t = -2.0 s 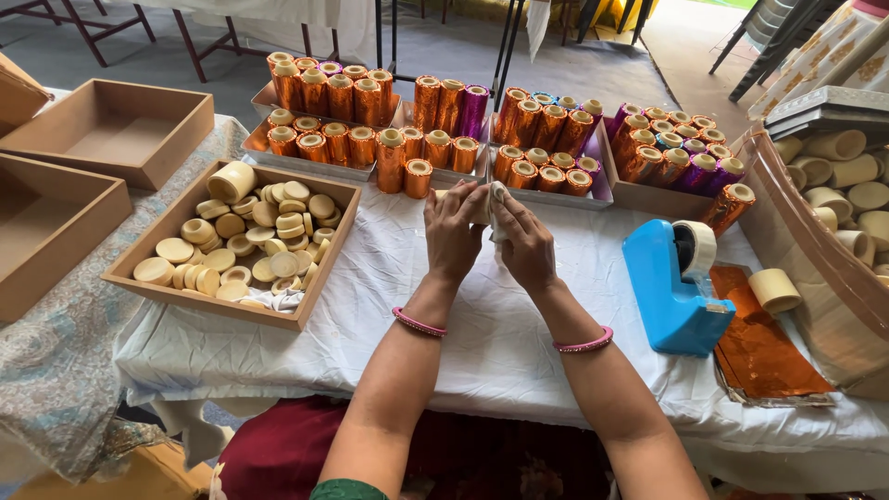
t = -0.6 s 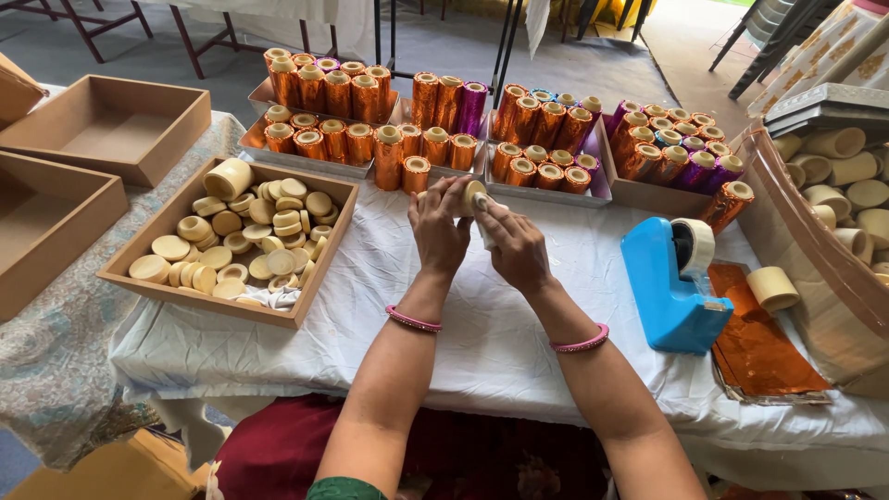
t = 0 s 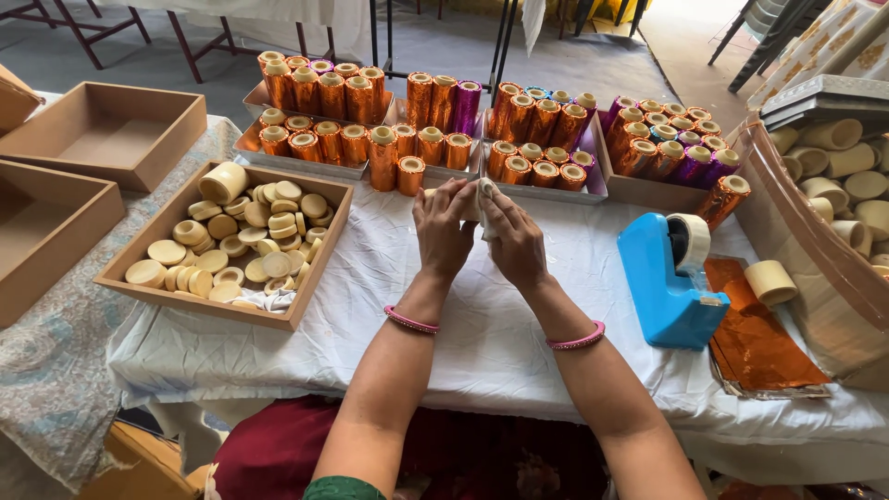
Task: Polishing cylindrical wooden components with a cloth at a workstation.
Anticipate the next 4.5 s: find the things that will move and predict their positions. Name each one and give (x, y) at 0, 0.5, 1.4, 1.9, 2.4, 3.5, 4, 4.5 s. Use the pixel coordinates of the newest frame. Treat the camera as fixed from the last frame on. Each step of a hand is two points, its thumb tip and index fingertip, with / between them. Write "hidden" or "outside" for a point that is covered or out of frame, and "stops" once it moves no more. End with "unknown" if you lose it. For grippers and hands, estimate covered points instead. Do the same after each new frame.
right hand: (489, 220)/(482, 194) (489, 221)/(480, 200) (483, 228)/(470, 212) (493, 225)/(485, 201) (493, 223)/(484, 197) (483, 225)/(470, 204) (478, 225)/(476, 198) (493, 221)/(488, 190)

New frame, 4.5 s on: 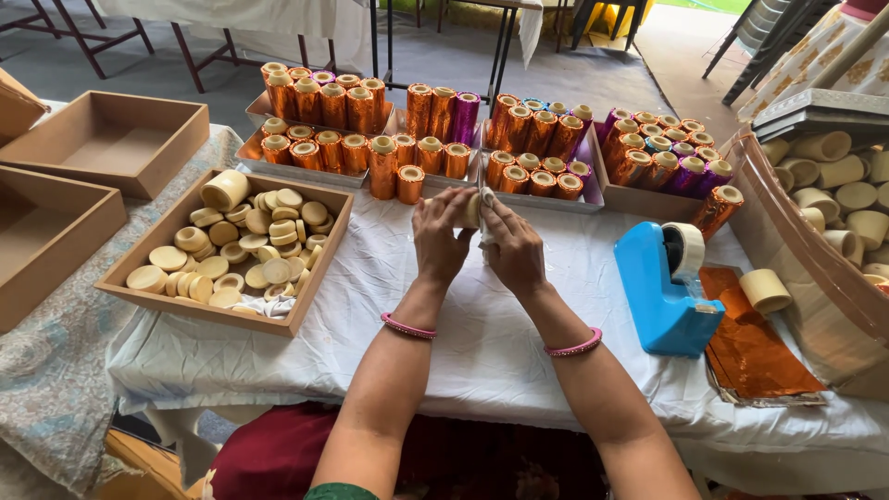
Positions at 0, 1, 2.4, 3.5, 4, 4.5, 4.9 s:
pale wooden cylinder: (464, 211) (463, 211) (461, 216) (471, 222) (480, 224) (465, 220) (474, 224)
left hand: (475, 223)/(472, 189) (477, 224)/(468, 189) (476, 226)/(473, 193) (476, 229)/(461, 176) (496, 236)/(469, 180) (481, 225)/(470, 188) (483, 230)/(477, 195)

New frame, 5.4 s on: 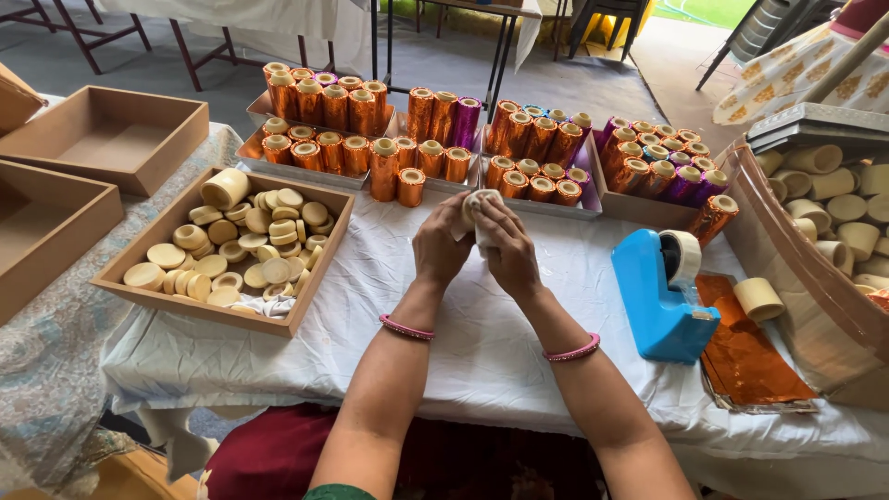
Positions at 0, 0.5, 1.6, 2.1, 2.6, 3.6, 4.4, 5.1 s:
pale wooden cylinder: (463, 219) (437, 207) (454, 214) (455, 219) (452, 212) (454, 209) (452, 211) (452, 217)
white polishing cloth: (485, 217) (467, 228) (479, 265) (475, 235) (477, 270) (471, 269) (474, 269) (478, 250)
left hand: (476, 225)/(467, 191) (444, 200)/(431, 195) (445, 200)/(442, 195) (451, 205)/(453, 210) (434, 199)/(431, 186) (435, 200)/(433, 190) (430, 200)/(430, 192) (438, 202)/(447, 204)
right hand: (484, 233)/(476, 207) (475, 237)/(455, 216) (489, 235)/(480, 218) (457, 255)/(452, 245) (480, 238)/(469, 233) (486, 236)/(476, 216) (480, 235)/(467, 229) (473, 238)/(472, 210)

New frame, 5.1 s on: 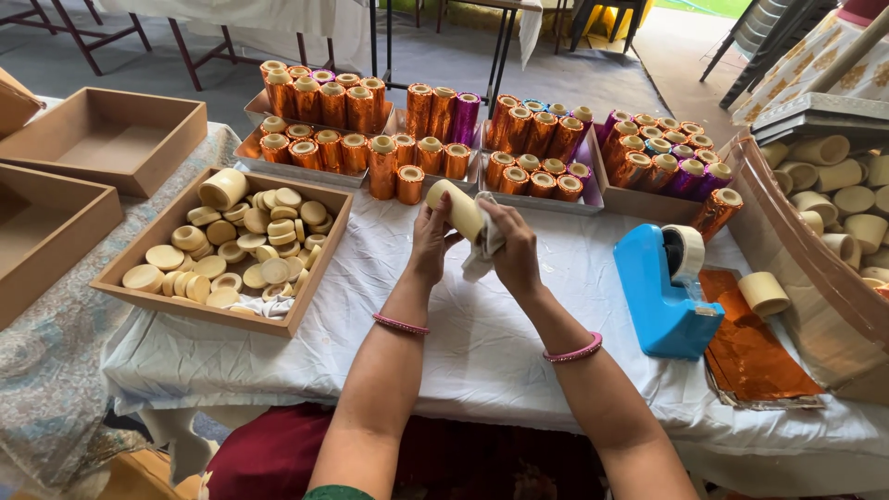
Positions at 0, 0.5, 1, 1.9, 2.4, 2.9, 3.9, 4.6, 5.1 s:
pale wooden cylinder: (457, 210) (482, 213) (462, 218) (466, 234) (468, 235) (474, 230) (464, 203) (456, 208) (499, 223)
white polishing cloth: (483, 243) (494, 248) (497, 222) (486, 236) (476, 236) (506, 257) (455, 224) (461, 241) (508, 223)
left hand: (443, 195)/(452, 196) (485, 222)/(461, 187) (452, 194)/(436, 201) (446, 198)/(455, 209) (459, 204)/(463, 211) (447, 196)/(456, 206) (443, 202)/(456, 188) (432, 199)/(451, 193) (495, 215)/(508, 203)
right hand: (478, 231)/(478, 202) (526, 210)/(510, 212) (506, 216)/(505, 206) (463, 275)/(465, 239) (473, 233)/(471, 202) (486, 236)/(471, 225) (444, 261)/(451, 208) (456, 253)/(449, 226) (501, 222)/(523, 176)

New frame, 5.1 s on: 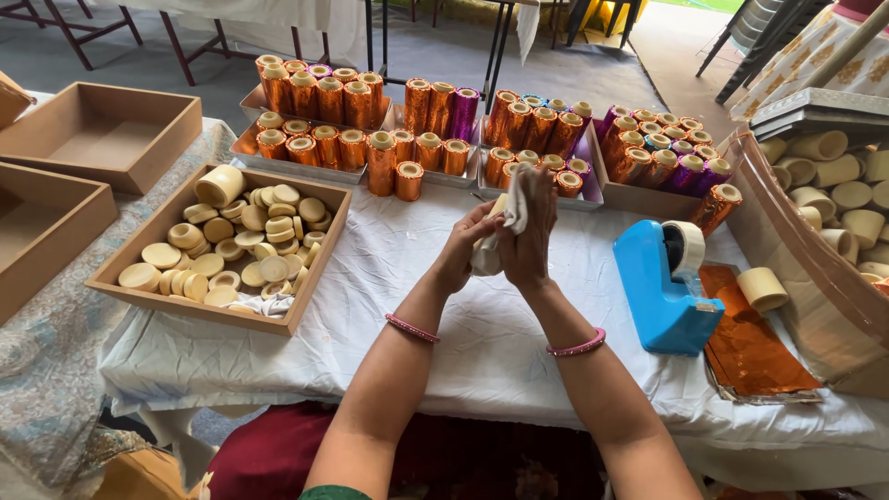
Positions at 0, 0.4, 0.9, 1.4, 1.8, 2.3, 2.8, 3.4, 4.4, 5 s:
pale wooden cylinder: (496, 222) (458, 205) (480, 242) (457, 206) (463, 216) (461, 216) (454, 215) (462, 228) (452, 219) (463, 221)
white polishing cloth: (506, 222) (457, 236) (494, 219) (464, 244) (480, 231) (469, 230) (517, 244) (477, 219) (476, 219) (495, 222)
left hand: (493, 214)/(506, 202) (435, 197)/(459, 189) (481, 206)/(501, 200) (434, 200)/(450, 184) (446, 197)/(472, 190) (454, 201)/(469, 183) (433, 196)/(453, 193) (449, 207)/(469, 208) (433, 193)/(462, 192) (452, 199)/(465, 191)
right hand: (498, 222)/(521, 176) (455, 252)/(452, 212) (489, 228)/(504, 186) (454, 256)/(448, 225) (471, 243)/(472, 205) (456, 247)/(466, 196) (554, 196)/(538, 211) (476, 233)/(477, 209) (477, 228)/(467, 210) (512, 208)/(519, 187)

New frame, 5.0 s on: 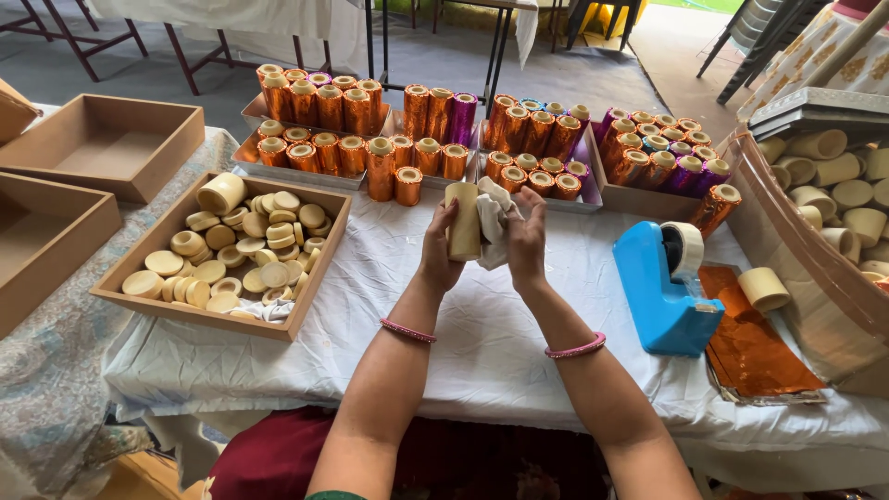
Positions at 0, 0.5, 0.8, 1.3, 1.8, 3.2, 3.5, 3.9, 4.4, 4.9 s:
pale wooden cylinder: (463, 222) (457, 222) (460, 213) (462, 221) (465, 226) (496, 242) (440, 211) (482, 245) (451, 220) (455, 218)
white polishing cloth: (495, 222) (475, 220) (451, 226) (467, 214) (473, 216) (538, 224) (456, 224) (495, 194) (446, 257) (451, 223)
left hand: (451, 200)/(464, 193) (442, 201)/(456, 195) (427, 194)/(469, 200) (457, 205)/(463, 189) (448, 199)/(480, 200) (492, 218)/(503, 221) (427, 206)/(456, 200) (476, 212)/(495, 212) (435, 203)/(468, 211) (438, 212)/(461, 205)
right hand: (512, 209)/(518, 187) (469, 231)/(481, 196) (443, 256)/(438, 224) (468, 243)/(474, 193) (453, 246)/(464, 199) (563, 202)/(554, 200) (429, 270)/(422, 234) (484, 219)/(489, 185) (468, 241)/(459, 227) (441, 257)/(440, 233)

